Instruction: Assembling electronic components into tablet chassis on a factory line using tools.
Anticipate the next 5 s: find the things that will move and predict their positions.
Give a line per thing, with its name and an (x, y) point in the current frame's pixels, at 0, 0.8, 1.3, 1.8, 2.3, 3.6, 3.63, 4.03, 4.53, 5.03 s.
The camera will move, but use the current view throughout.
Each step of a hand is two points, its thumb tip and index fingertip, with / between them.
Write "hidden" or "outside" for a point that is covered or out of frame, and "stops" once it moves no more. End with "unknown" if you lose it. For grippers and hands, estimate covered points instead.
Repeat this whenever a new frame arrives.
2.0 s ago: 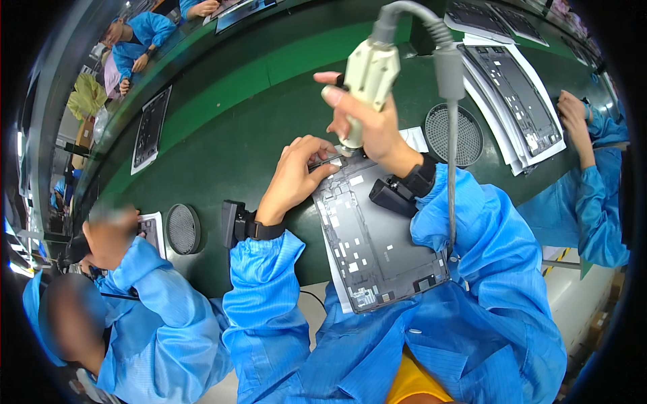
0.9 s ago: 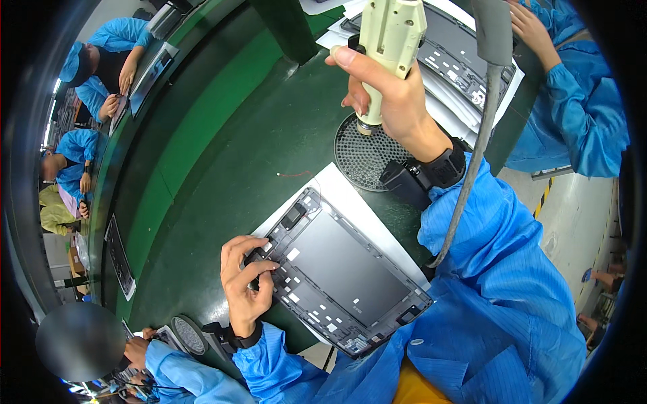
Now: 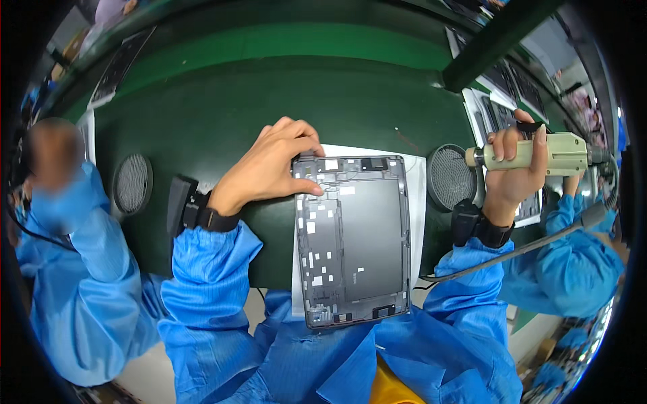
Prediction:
cream electric screwdriver: (531, 155) (368, 110) (388, 108) (498, 246) (490, 247) (491, 251) (491, 251) (489, 249) (488, 249) (488, 258)
gray tablet chassis on white sheet: (353, 240) (364, 242) (359, 241) (343, 234) (332, 233) (314, 219) (315, 218) (293, 162) (261, 27) (253, 25)
left hand: (316, 191)/(319, 156) (319, 194)/(322, 156) (319, 185)/(316, 158) (336, 161)/(316, 152) (284, 309)/(277, 308) (249, 299)/(265, 290) (250, 298)/(266, 289) (242, 222)/(248, 205) (228, 43)/(232, 48) (283, 20)/(283, 16)
right hand: (540, 132)/(513, 108) (339, 95)/(320, 100) (353, 103)/(330, 79) (521, 246)/(505, 209) (510, 244)/(491, 217) (503, 246)/(488, 220) (503, 246)/(488, 220) (502, 245)/(486, 220) (502, 241)/(487, 221) (498, 251)/(484, 231)

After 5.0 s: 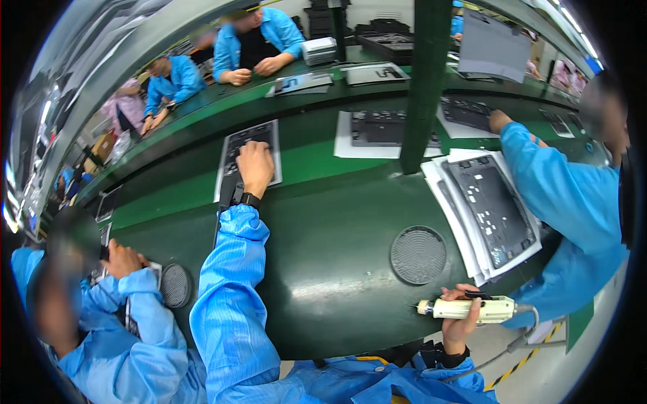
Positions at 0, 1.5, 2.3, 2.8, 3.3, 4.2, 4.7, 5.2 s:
cream electric screwdriver: (471, 309) (468, 312) (470, 310) (474, 305) (473, 302) (474, 298) (459, 215) (447, 224)
gray tablet chassis on white sheet: (250, 157) (221, 169) stops
gray tablet chassis on white sheet: (387, 128) (354, 137) (292, 231) (306, 308) (313, 325) (314, 306) (339, 313) (334, 311)
left hand: (267, 151)/(267, 147) (304, 138)/(296, 137) (247, 271)/(245, 257) (260, 359)/(251, 340) (239, 351)/(228, 339) (287, 244)/(283, 242) (290, 261)/(287, 257) (294, 269)/(291, 257)
right hand: (480, 299)/(463, 286) (474, 303)/(458, 287) (477, 301)/(461, 287) (488, 295)/(468, 280) (488, 291)/(468, 278) (482, 284)/(468, 271) (449, 198)/(430, 197) (441, 208)/(419, 203)

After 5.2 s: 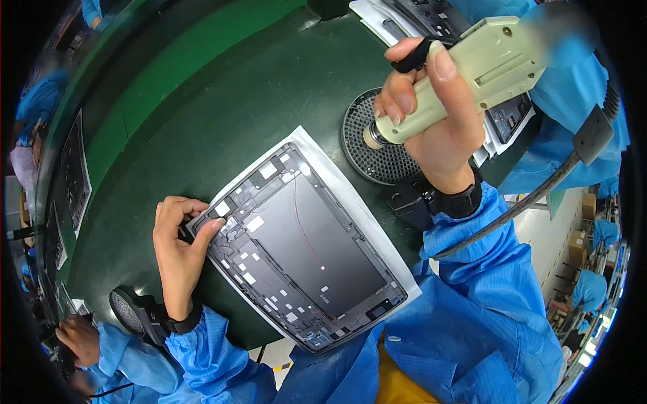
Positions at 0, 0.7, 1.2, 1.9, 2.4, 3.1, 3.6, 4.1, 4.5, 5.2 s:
cream electric screwdriver: (460, 83) (498, 102) (185, 165) (176, 180) (219, 130) (457, 77) (439, 82) (460, 89) (229, 161) (165, 201)
gray tablet chassis on white sheet: (298, 247) (312, 247) (322, 248) (322, 251) (317, 252) (311, 251) (312, 251) (299, 255) (312, 253) (318, 248)
left hand: (217, 224)/(203, 212) (227, 210)/(212, 203) (226, 212)/(214, 207) (225, 212)/(214, 207) (226, 214)/(216, 202) (233, 235)/(234, 229) (229, 244)/(229, 240) (213, 232)/(197, 213) (231, 236)/(209, 209) (235, 233)/(209, 205)
right hand: (447, 51)/(387, 48) (537, 68)/(451, 19) (141, 137)/(147, 144) (142, 169)/(153, 164) (154, 130)/(159, 106) (432, 43)/(387, 50) (404, 51)/(365, 62) (456, 61)/(382, 46) (187, 102)/(154, 128) (136, 204)/(150, 195)

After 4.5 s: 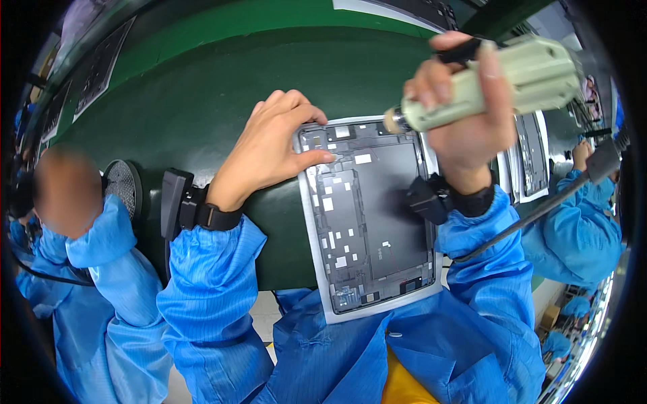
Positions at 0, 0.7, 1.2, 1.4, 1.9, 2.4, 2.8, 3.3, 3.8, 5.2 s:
cream electric screwdriver: (485, 89) (400, 71) (508, 113) (549, 221) (513, 221) (505, 216) (508, 213) (509, 222) (506, 223) (502, 208)
gray tablet chassis on white sheet: (369, 214) (377, 211) (372, 214) (369, 209) (375, 208) (353, 202) outside (200, 3) (141, 29) (141, 29)
gray tablet chassis on white sheet: (414, 10) (414, 10) (414, 10) (414, 10) (414, 10) (414, 10) (414, 10) (414, 10) outside (399, 186)
left hand: (323, 157)/(319, 122) (331, 156)/(325, 119) (332, 148)/(323, 125) (337, 123)/(313, 112) (306, 217)/(267, 239) (290, 272)/(296, 275) (175, 37)/(185, 51) (155, 34)/(149, 38) (298, 5)/(302, 1) unknown
right hand: (498, 57)/(434, 35) (363, 52)/(338, 61) (530, 100)/(471, 54) (571, 226)/(557, 176) (533, 221)/(515, 190) (521, 212)/(506, 190) (522, 208)/(508, 188) (523, 216)/(508, 198) (518, 218)/(505, 196) (516, 207)/(503, 187)

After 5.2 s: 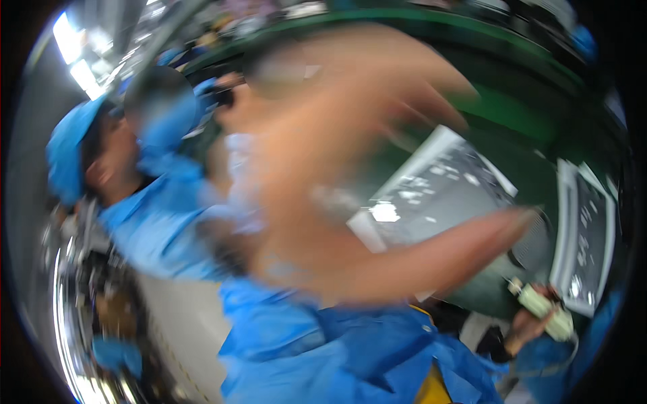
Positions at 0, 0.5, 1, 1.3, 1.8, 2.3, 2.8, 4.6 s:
cream electric screwdriver: (543, 308) (530, 329) (538, 316) (537, 322) (569, 273) (571, 234) (568, 230) (508, 172)
gray tablet chassis on white sheet: (440, 197) (440, 197) (440, 197) (423, 215) (432, 254) (426, 261) (425, 261) (438, 268)
left hand: (487, 196)/(445, 124) (267, 105)/(200, 1) (498, 139)/(497, 58) (450, 159)/(450, 147) (423, 189)/(423, 177) (425, 195)/(433, 185) (426, 196)/(433, 185) (447, 204)/(448, 196)
right hand: (555, 311)/(551, 288) (545, 329)/(543, 305) (551, 309)/(544, 290) (547, 315)/(544, 295) (562, 262)/(551, 242) (568, 217)/(551, 204) (557, 211)/(546, 208) (511, 162)/(483, 152)

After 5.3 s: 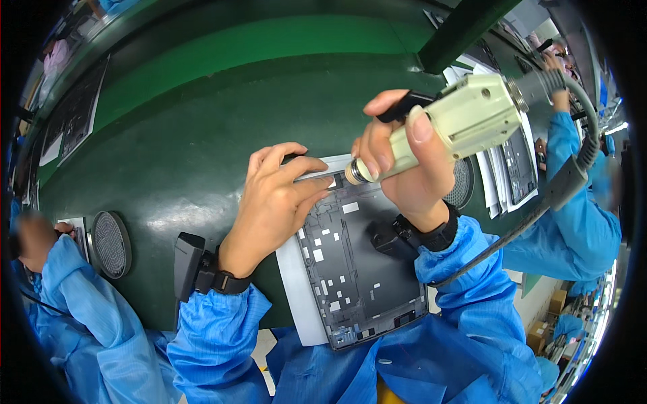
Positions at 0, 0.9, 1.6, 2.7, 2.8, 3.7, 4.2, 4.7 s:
cream electric screwdriver: (443, 129) (429, 122) (460, 127) (520, 168) (521, 169) (370, 129) (376, 147) (530, 234)
gray tablet chassis on white sheet: (362, 258) (360, 259) (376, 275) (388, 252) (388, 252) (360, 262) (360, 267) (367, 265)
left hand: (321, 195)/(326, 183) (320, 193)/(324, 178) (312, 196)/(328, 182) (308, 199)/(329, 182) (309, 198)/(327, 180) (320, 209)/(312, 182) (321, 209)/(314, 183) (290, 264)/(272, 253)
right hand: (424, 107)/(368, 104) (400, 103)/(353, 106) (428, 134)/(434, 93) (496, 151)/(479, 142) (495, 152)/(481, 142) (369, 124)/(323, 113) (351, 160)/(327, 155) (549, 236)/(525, 197)

